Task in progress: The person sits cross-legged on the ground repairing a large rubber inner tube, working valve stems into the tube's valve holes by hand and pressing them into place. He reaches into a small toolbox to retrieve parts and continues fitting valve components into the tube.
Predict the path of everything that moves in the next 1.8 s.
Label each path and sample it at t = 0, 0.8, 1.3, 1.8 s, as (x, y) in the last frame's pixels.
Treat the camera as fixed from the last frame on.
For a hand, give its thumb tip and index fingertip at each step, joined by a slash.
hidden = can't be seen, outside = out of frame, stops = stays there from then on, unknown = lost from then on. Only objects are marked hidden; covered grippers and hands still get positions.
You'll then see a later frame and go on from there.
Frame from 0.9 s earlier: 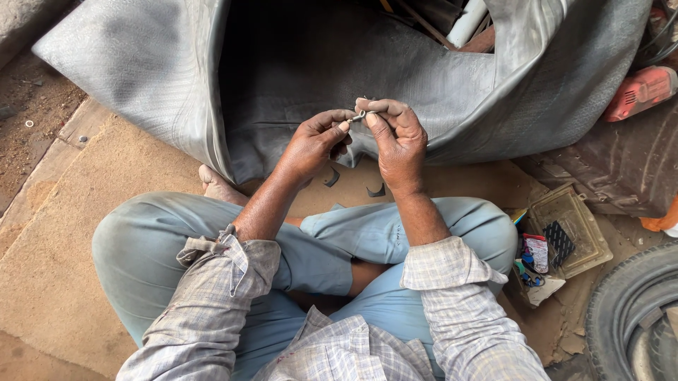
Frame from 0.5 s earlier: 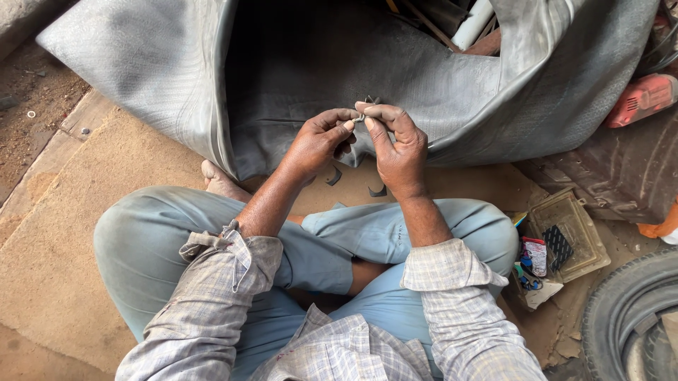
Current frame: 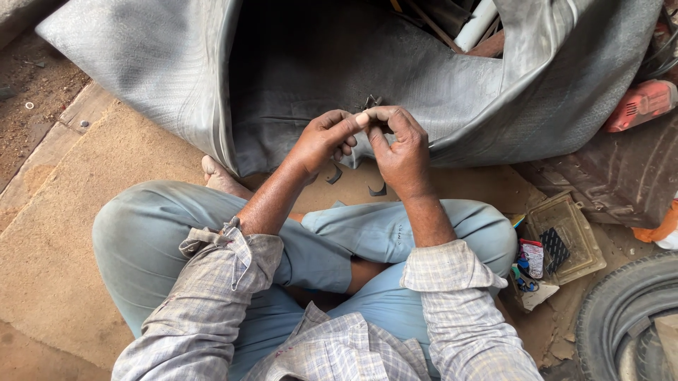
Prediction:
small metal valve stem: (361, 125) (368, 135) (363, 127) (374, 138)
left hand: (362, 118)/(358, 128) (368, 128)/(357, 136) stops
right hand: (366, 122)/(368, 115) (356, 138)/(364, 131) (360, 136)/(360, 116) (357, 142)/(360, 127)

